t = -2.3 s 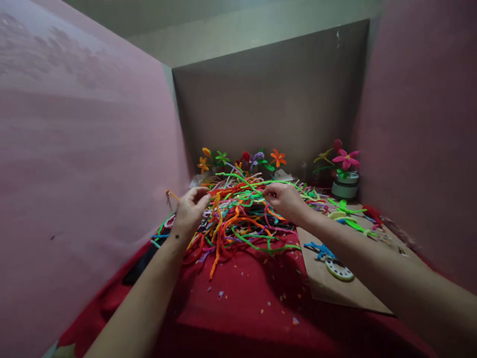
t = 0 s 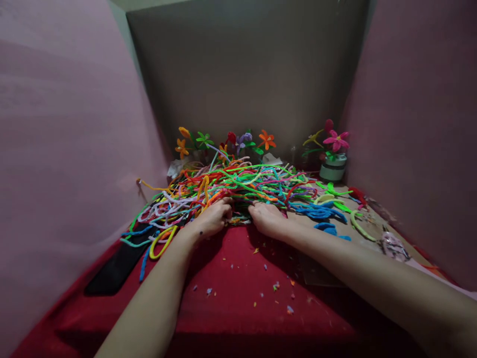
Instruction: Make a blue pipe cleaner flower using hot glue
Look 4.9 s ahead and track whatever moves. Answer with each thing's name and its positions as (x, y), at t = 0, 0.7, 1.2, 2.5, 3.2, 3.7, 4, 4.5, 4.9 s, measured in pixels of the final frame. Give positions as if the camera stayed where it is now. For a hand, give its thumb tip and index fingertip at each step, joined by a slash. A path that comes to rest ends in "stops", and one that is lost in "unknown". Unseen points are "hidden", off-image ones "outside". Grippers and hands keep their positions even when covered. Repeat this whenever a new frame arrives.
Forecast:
floral wire stem with pale stamens: hidden hidden hidden hidden hidden (254, 210) (269, 207) (277, 203) (273, 208)
left hand: (224, 220)/(231, 222) (233, 221)/(233, 224) (236, 218)/(234, 222) (231, 217)/(237, 218) (231, 212)/(237, 203) (253, 199)/(254, 199) (265, 188)/(270, 192) (275, 193)/(278, 187) (272, 195)/(277, 191)
right hand: (255, 214)/(250, 215) (263, 219)/(258, 217) (262, 205)/(258, 207) unknown

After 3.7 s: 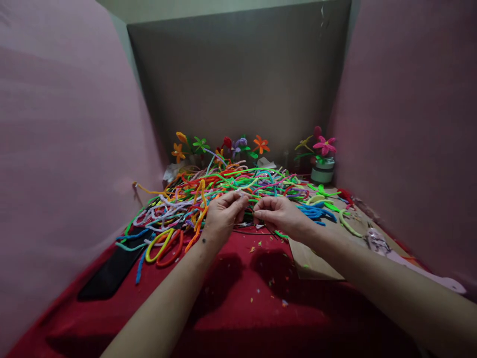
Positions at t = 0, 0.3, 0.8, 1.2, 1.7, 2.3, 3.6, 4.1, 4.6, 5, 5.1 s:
floral wire stem with pale stamens: (250, 209) (264, 206) (272, 203) (268, 207) (271, 209) (284, 225) (276, 251) (260, 245) (276, 256) (285, 258) (286, 259)
scissors with yellow and red handles: (168, 243) (168, 243) (168, 243) (168, 243) (168, 243) (168, 243) (168, 243) (155, 250) (144, 252) (240, 243) (242, 243)
left hand: (249, 198)/(250, 199) (260, 188)/(264, 192) (270, 193)/(272, 187) (267, 194)/(271, 191) (270, 196)/(267, 196) (278, 209)/(276, 214) (191, 222)/(190, 222) (156, 254)/(152, 257) (142, 265)/(141, 262) (232, 251)/(234, 253) (232, 249)/(235, 253)
right hand: (255, 213)/(256, 215) (271, 217)/(272, 220) (276, 214)/(277, 219) (276, 218)/(275, 222) (278, 220)/(276, 223) (280, 208)/(278, 208) (282, 208)/(284, 211) (281, 208)/(282, 209) (283, 212)/(281, 213) (281, 218)/(283, 219) (281, 219)/(285, 220)

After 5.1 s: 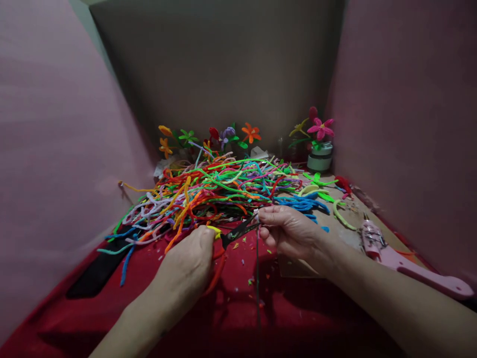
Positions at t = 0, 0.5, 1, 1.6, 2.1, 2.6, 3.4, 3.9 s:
floral wire stem with pale stamens: (258, 263) (262, 272) (273, 285) (272, 287) (260, 263) (254, 264) (253, 255) (268, 211)
scissors with yellow and red handles: (220, 242) (221, 246) (221, 251) (221, 255) (155, 253) (139, 272) (148, 259) (154, 250)
left hand: (206, 249)/(211, 253) (205, 251)/(208, 258) (203, 260)/(209, 262) (202, 264)/(213, 265) (154, 262)/(155, 269) (140, 276)/(133, 280) (195, 224)/(194, 228) (271, 209)/(270, 219)
right hand: (256, 217)/(259, 219) (256, 222)/(262, 225) (255, 228)/(264, 231) (257, 227)/(263, 232) (258, 218)/(257, 221) (258, 216)/(255, 214) (258, 211)/(259, 212) (267, 199)/(270, 203)

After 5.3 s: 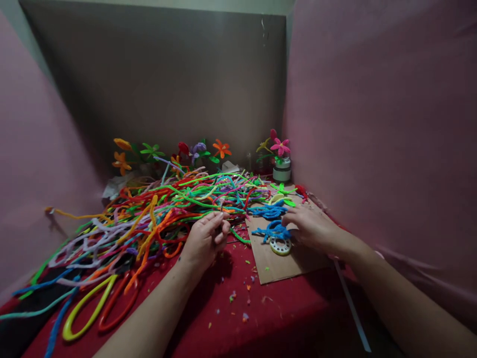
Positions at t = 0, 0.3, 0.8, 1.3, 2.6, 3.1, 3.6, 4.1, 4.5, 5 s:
floral wire stem with pale stamens: (221, 221) (222, 221) (223, 220) (233, 227) (249, 236) (255, 235) (232, 226) (244, 235) (248, 234) (240, 227)
pink hot glue gun: (377, 255) (377, 255) (377, 255) (377, 255) (377, 255) (377, 255) (377, 255) (377, 255) (377, 255) (333, 243)
blue pipe cleaner petal: (277, 229) (277, 229) (268, 228) (257, 227) (270, 226) (270, 226) (270, 226) (265, 219) (269, 215) (260, 209)
left hand: (226, 216)/(229, 217) (229, 216)/(228, 219) (226, 214)/(230, 217) (246, 232)/(248, 232) (251, 234)/(253, 237) (254, 233)/(258, 228) (246, 206)/(252, 216) (266, 232)/(261, 239) (267, 231)/(263, 241) (257, 217)/(257, 227)
right hand: (292, 229)/(284, 230) (291, 230)/(286, 235) (278, 227)/(271, 232) (264, 221)/(260, 217) (283, 199)/(276, 202) (285, 201)/(284, 203) (270, 204)/(262, 202) (273, 211)/(260, 202) (279, 214)/(268, 197) (347, 257)/(328, 235)

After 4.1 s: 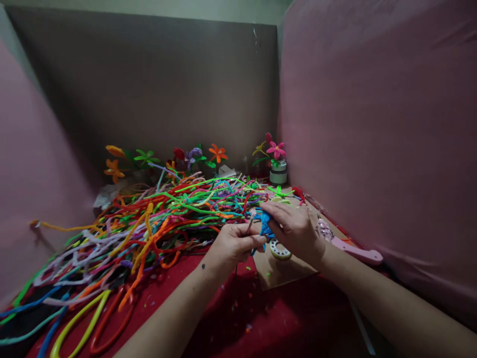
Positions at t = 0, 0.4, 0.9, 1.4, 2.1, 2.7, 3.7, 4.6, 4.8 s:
floral wire stem with pale stamens: (244, 241) (248, 239) (239, 233) (224, 222) (187, 218) (193, 216) (185, 216) stops
pink hot glue gun: (343, 246) (343, 246) (332, 245) (332, 207) (243, 205) (239, 212) (240, 211) (296, 231) (312, 239)
blue pipe cleaner petal: (265, 223) (268, 219) (259, 214) (244, 198) (209, 192) (212, 193) (208, 190) stops
left hand: (266, 237)/(262, 245) (268, 236)/(263, 247) (257, 222)/(257, 233) (238, 211)/(239, 217) (205, 207)/(205, 211) (208, 208)/(209, 215) (202, 206)/(204, 212) stops
right hand: (272, 215)/(259, 207) (279, 217)/(267, 201) (347, 258)/(327, 236) (320, 220)/(308, 185) (245, 213)/(239, 215) (241, 221)/(243, 233) (239, 220)/(233, 212) (300, 235)/(301, 219) (313, 245)/(321, 234)

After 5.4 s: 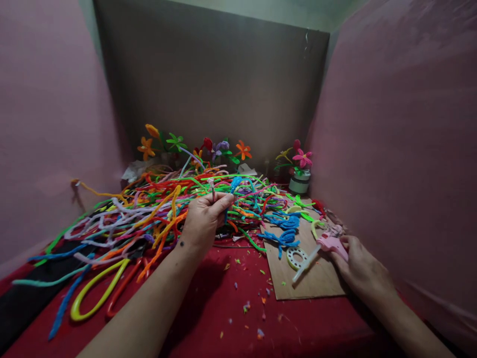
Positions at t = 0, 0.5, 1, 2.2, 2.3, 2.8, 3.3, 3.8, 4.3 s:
floral wire stem with pale stamens: (213, 202) (216, 205) (215, 204) (236, 215) (235, 215) (237, 215) (248, 212) (249, 211) (253, 213)
pink hot glue gun: (334, 247) (338, 250) (343, 254) stops
blue pipe cleaner petal: (236, 184) (239, 185) (236, 186) (258, 197) (257, 196) (266, 202) (265, 201) (261, 202) (262, 203)
left hand: (234, 196)/(233, 201) (238, 198)/(234, 205) (236, 197)/(233, 205) (255, 214)/(255, 218) (254, 211)/(254, 217) (258, 210)/(260, 211) (253, 207)/(257, 212) (253, 209)/(257, 209) (257, 212)/(262, 210)
right hand: (330, 245)/(338, 240) (319, 232)/(312, 229) (289, 198)/(283, 198) (253, 214)/(251, 215) (260, 206)/(262, 208) (269, 202)/(273, 203) (270, 199)/(272, 199) (267, 198)/(270, 197) (268, 201)/(274, 198)

